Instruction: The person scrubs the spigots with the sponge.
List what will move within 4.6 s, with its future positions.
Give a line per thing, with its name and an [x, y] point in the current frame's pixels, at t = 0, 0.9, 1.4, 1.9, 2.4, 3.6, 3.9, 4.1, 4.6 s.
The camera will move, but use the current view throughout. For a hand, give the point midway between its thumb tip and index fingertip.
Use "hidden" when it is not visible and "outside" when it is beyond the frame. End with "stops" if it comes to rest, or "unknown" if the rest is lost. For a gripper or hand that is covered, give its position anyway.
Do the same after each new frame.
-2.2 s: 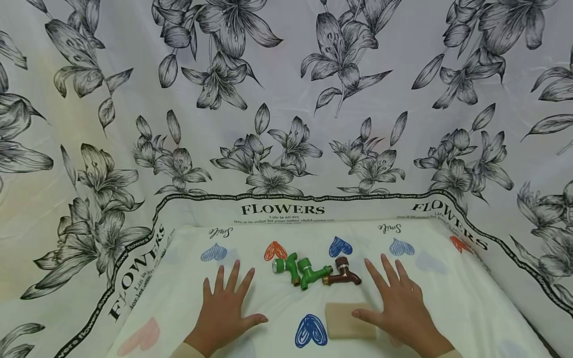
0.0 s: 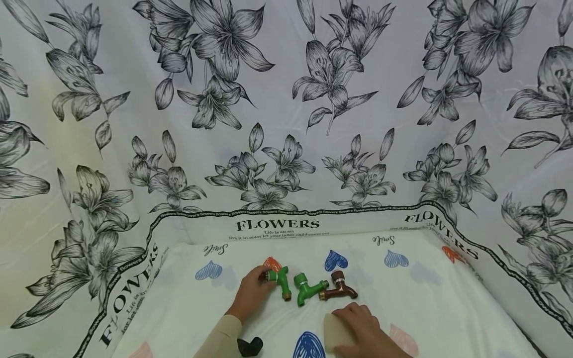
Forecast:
green plastic spigot: [281, 279] [300, 273] [302, 274] [313, 296] [305, 290] [314, 296] [317, 295] [316, 297] [304, 283]
beige sponge: [340, 332] [325, 299] [321, 299] [332, 284] [326, 294] [333, 289] [336, 286] [333, 290] [323, 306]
left hand: [268, 277] [284, 266] [295, 276] [299, 286] [296, 284] [301, 286] [302, 288] [302, 289] [298, 283]
right hand: [326, 335] [310, 298] [306, 297] [317, 281] [311, 292] [320, 287] [323, 285] [320, 289] [309, 307]

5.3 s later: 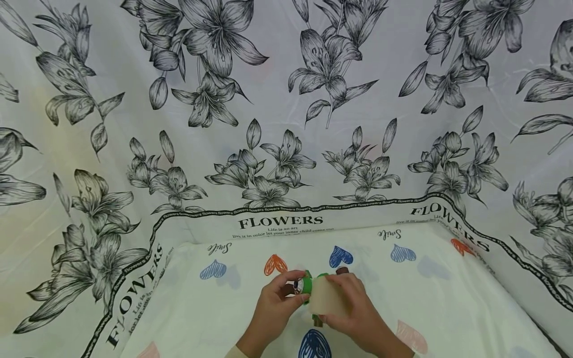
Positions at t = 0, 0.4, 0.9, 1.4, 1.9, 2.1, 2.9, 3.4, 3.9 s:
green plastic spigot: [307, 286] [320, 298] [308, 288] [311, 285] [311, 284] [308, 287] [307, 285] [310, 295] [314, 297]
beige sponge: [328, 296] [338, 286] [328, 303] [322, 312] [325, 311] [333, 304] [326, 308] [333, 296] [339, 285]
right hand: [315, 298] [326, 284] [313, 304] [308, 312] [312, 310] [319, 304] [314, 307] [322, 294] [328, 280]

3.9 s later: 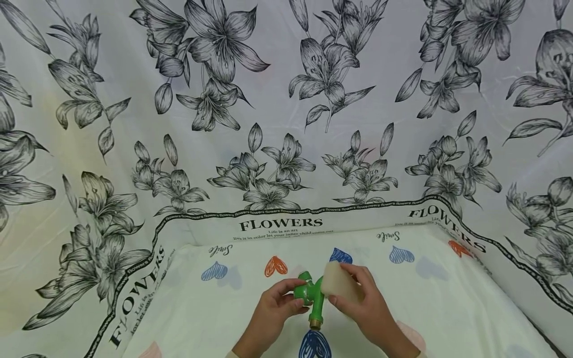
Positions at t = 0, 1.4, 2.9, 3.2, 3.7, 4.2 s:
green plastic spigot: [314, 295] [309, 293] [305, 285] [310, 294] [315, 295] [306, 282]
beige sponge: [338, 283] [331, 293] [326, 304] [333, 295] [339, 289] [330, 301]
right hand: [328, 279] [319, 292] [315, 303] [321, 295] [328, 287] [318, 298]

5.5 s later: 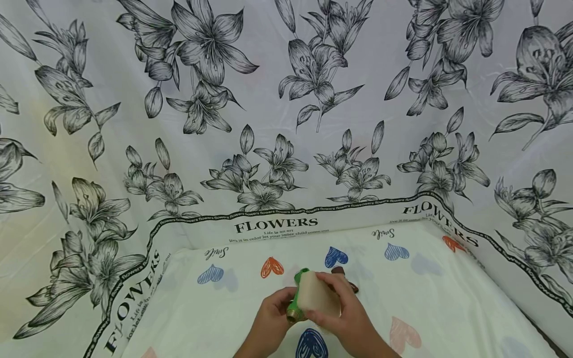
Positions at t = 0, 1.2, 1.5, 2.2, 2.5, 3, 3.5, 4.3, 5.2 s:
green plastic spigot: [295, 296] [299, 278] [299, 278] [299, 296] [298, 281] [300, 278] [299, 295] [298, 278] [290, 284]
beige sponge: [316, 294] [310, 304] [312, 300] [319, 293] [313, 300] [311, 305] [320, 291] [310, 301] [314, 301]
left hand: [302, 303] [295, 298] [297, 301] [301, 304] [296, 300] [295, 301] [303, 304] [296, 301] [293, 295]

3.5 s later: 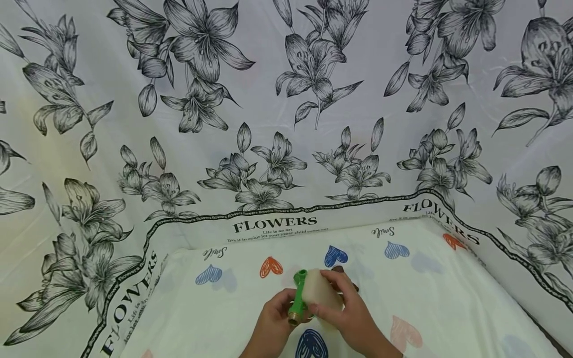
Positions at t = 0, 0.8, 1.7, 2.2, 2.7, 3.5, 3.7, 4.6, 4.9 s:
green plastic spigot: [298, 296] [297, 279] [289, 285] [294, 288] [289, 279] [296, 283] [296, 283] [290, 281] [295, 284]
beige sponge: [320, 292] [309, 303] [313, 303] [319, 296] [307, 310] [318, 295] [317, 300] [307, 308] [315, 299]
left hand: [302, 306] [295, 302] [292, 296] [297, 297] [290, 291] [292, 296] [294, 296] [290, 292] [295, 299]
right hand: [308, 287] [298, 299] [302, 298] [309, 290] [298, 305] [307, 290] [306, 292] [297, 302] [305, 292]

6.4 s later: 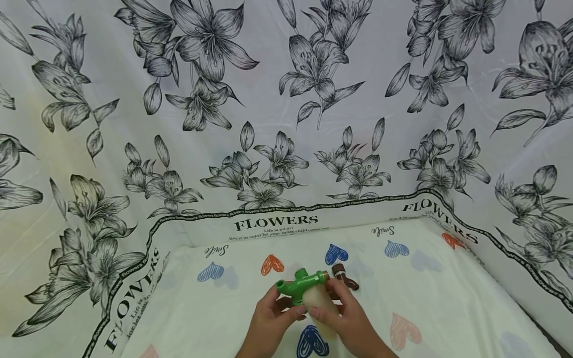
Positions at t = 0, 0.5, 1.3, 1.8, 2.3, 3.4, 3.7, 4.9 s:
green plastic spigot: [298, 287] [291, 288] [289, 293] [287, 290] [285, 289] [287, 294] [286, 294] [267, 282]
left hand: [298, 296] [290, 293] [292, 296] [291, 292] [289, 291] [289, 296] [290, 295] [261, 282]

